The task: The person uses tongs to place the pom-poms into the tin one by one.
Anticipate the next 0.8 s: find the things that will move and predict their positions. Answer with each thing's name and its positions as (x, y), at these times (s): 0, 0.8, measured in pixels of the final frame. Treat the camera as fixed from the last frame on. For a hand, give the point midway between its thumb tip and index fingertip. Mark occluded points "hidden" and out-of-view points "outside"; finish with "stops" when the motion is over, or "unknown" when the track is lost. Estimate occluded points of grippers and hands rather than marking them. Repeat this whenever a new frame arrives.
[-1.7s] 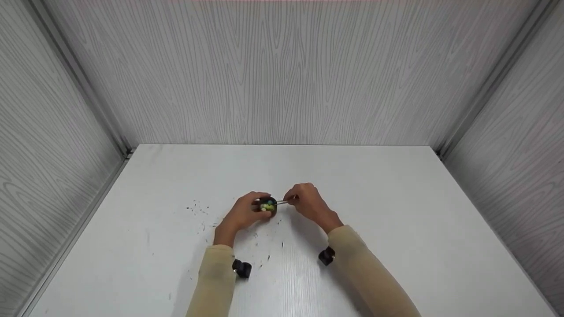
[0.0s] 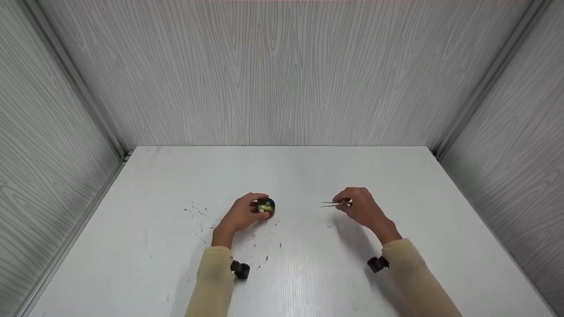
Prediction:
metal tweezers: (337, 203) (348, 212)
right hand: (331, 201) (340, 210)

